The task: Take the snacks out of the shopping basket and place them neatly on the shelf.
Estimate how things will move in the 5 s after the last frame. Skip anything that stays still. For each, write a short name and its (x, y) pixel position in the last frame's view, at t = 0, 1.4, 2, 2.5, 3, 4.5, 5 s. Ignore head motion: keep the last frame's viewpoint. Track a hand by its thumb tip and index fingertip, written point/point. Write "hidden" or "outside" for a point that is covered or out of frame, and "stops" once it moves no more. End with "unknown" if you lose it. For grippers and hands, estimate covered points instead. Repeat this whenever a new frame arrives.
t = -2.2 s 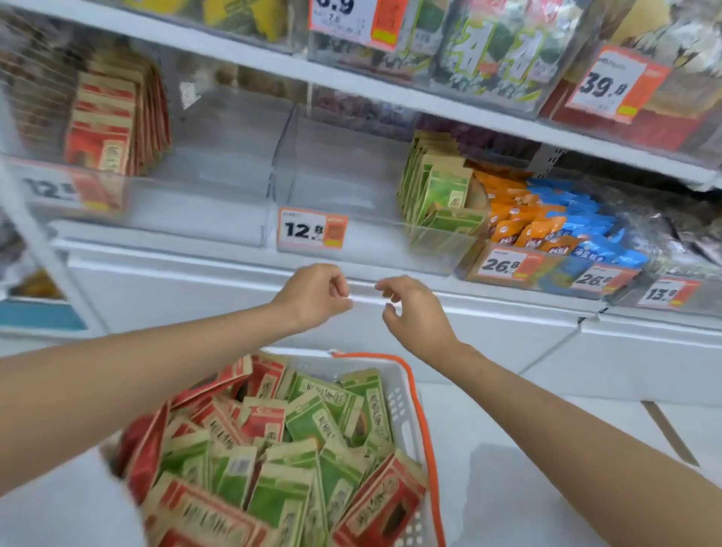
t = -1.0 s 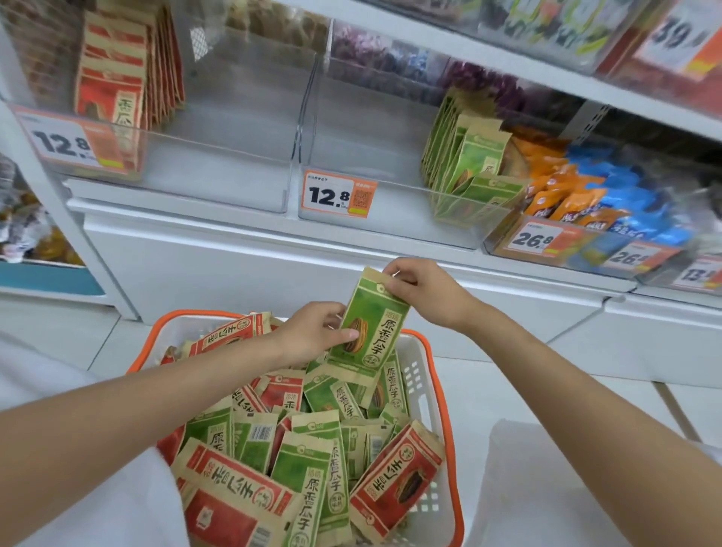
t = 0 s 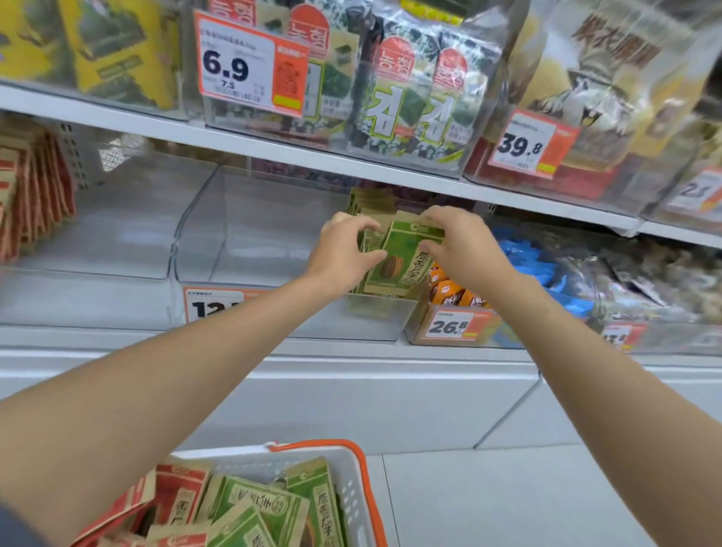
green sunflower seed packet: (403, 257) (387, 289) (383, 287) (383, 289) (377, 289) stops
green sunflower seed packet: hidden hidden hidden hidden outside (266, 476) (274, 451)
left hand: (384, 252)/(379, 230) (371, 296)/(359, 269) (370, 295)/(362, 266) (367, 288)/(349, 266) (244, 431)/(246, 422) (245, 511)/(257, 484) (227, 455)/(239, 442)
right hand: (423, 243)/(420, 224) (402, 276)/(415, 247) (389, 282)/(398, 240) (407, 273)/(407, 234) (293, 460)/(285, 438) (328, 445)/(322, 458) (347, 429)/(313, 419)

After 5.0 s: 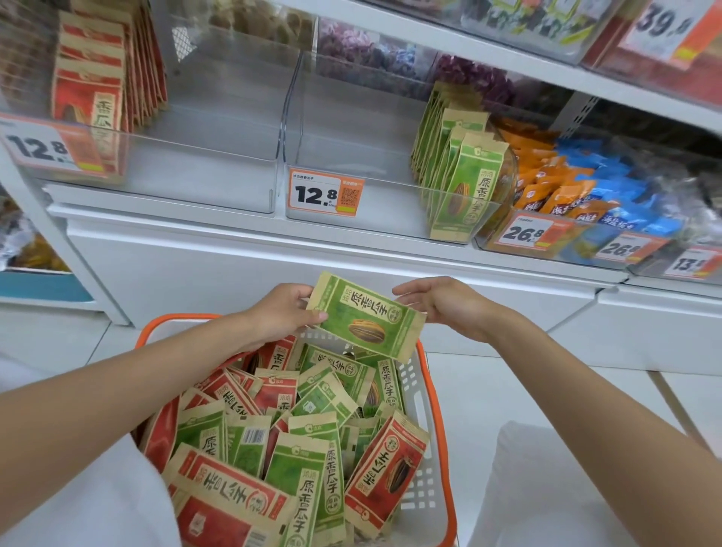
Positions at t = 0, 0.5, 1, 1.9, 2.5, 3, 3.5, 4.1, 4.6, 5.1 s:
green sunflower seed packet: (365, 317) (443, 233) (482, 179) (466, 198) stops
green sunflower seed packet: (326, 401) (326, 401) (326, 401) (326, 401) (326, 401) (326, 401) (320, 400) (341, 331) (355, 333) (465, 212)
left hand: (326, 318)/(333, 310) (445, 200)/(444, 194) (484, 159)/(473, 147) (462, 106)/(488, 153) (445, 113)/(441, 142) (362, 255)/(359, 263) (289, 338)/(286, 350) (325, 357)/(329, 329) (337, 322)/(336, 309) (420, 241)/(437, 213)
right hand: (425, 309)/(394, 299) (459, 233)/(455, 189) (506, 166)/(500, 148) (475, 177)/(475, 162) (478, 178)/(488, 133) (399, 289)/(392, 283) (339, 399)/(345, 401) (384, 311)/(375, 319) (396, 329)/(397, 332) (496, 201)/(503, 197)

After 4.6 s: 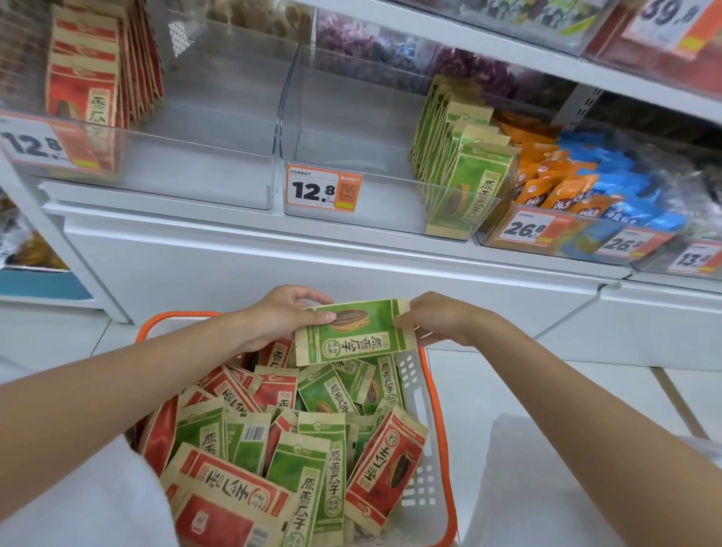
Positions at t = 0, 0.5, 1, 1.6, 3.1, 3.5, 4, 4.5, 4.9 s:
green sunflower seed packet: (354, 330) (463, 208) (494, 160) (479, 173) (467, 195) stops
left hand: (336, 320)/(335, 306) (420, 237)/(436, 208) (443, 101)/(452, 139) (457, 161)/(460, 142) (454, 185)/(435, 203) (463, 184)/(442, 204) (470, 160)/(433, 198) (467, 165)/(430, 201) (468, 179)/(425, 206)
right hand: (395, 326)/(397, 329) (496, 196)/(504, 191) (513, 138)/(518, 111) (502, 153)/(501, 136) (497, 150)/(491, 158) (494, 162)/(501, 151) (501, 142)/(504, 149) (500, 140)/(495, 142) (489, 140)/(497, 172)

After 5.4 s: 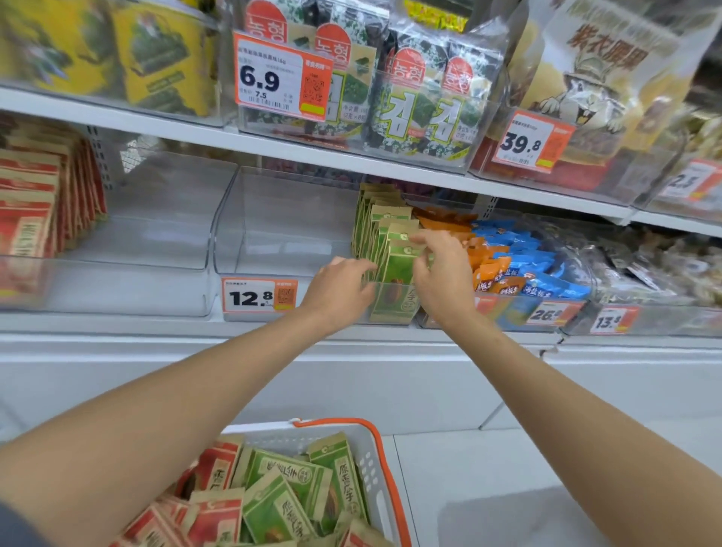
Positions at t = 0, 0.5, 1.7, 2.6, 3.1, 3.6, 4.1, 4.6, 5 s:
green sunflower seed packet: hidden outside (275, 411) (326, 216) (327, 208) (335, 206) (327, 262) stops
left hand: (369, 281)/(374, 264) (221, 473)/(213, 496) (276, 403)/(284, 392) (317, 224)/(317, 214) (324, 218)/(318, 211) (323, 214)/(319, 209) (321, 229)/(316, 227) (270, 350)/(264, 347) (217, 456)/(216, 455)
right hand: (424, 258)/(410, 241) (299, 477)/(291, 494) (306, 386)/(300, 380) (342, 264)/(350, 282) (347, 271)/(349, 291) (345, 272)/(347, 290) (344, 272)/(347, 291) (318, 385)/(309, 382) (323, 479)/(310, 466)

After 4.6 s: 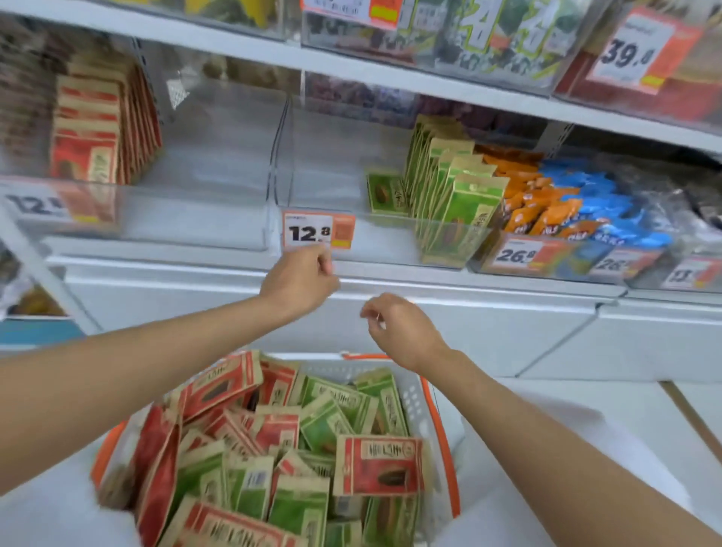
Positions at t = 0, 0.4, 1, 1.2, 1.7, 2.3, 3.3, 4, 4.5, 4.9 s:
green sunflower seed packet: (387, 193) (387, 193) (387, 193) (387, 193) (387, 193) (387, 193) (396, 149) (398, 143) (398, 142) hidden
green sunflower seed packet: (338, 399) (331, 396) (359, 356) (364, 326) (363, 271) (387, 154) (392, 161) (396, 154) stops
left hand: (330, 283)/(325, 280) (280, 376)/(279, 375) (298, 368)/(292, 374) (339, 342)/(341, 346) (353, 265)/(354, 259) (379, 146)/(376, 150) (392, 166)/(386, 151) (385, 169)/(376, 150) (386, 173)/(377, 167) (381, 184)/(365, 182)
right hand: (373, 320)/(364, 317) (372, 405)/(358, 394) (386, 344)/(389, 353) (397, 337)/(394, 343) (383, 302)/(374, 306) (416, 207)/(408, 196) (405, 229)/(396, 226) stops

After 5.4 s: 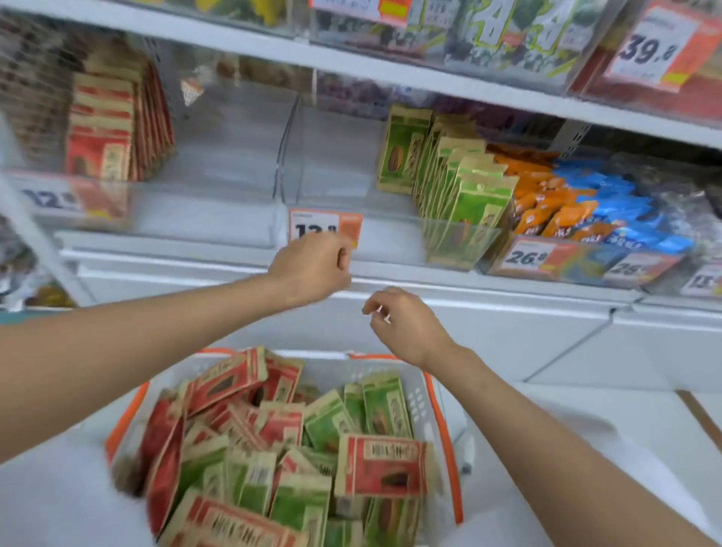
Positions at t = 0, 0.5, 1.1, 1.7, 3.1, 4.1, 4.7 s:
red sunflower seed packet: (384, 466) (379, 465) (308, 329) (135, 129) (78, 135) (70, 142) (58, 155)
left hand: (341, 274)/(338, 273) (290, 384)/(294, 385) (292, 325)/(307, 332) (135, 129)/(152, 135) (70, 130)/(42, 63) (59, 142)/(32, 78) (211, 272)/(203, 273)
right hand: (378, 315)/(365, 311) (364, 458)/(352, 422) (342, 301)/(349, 307) (190, 169)/(199, 167) (98, 181)/(134, 151) (134, 192)/(128, 180) (239, 256)/(230, 251)

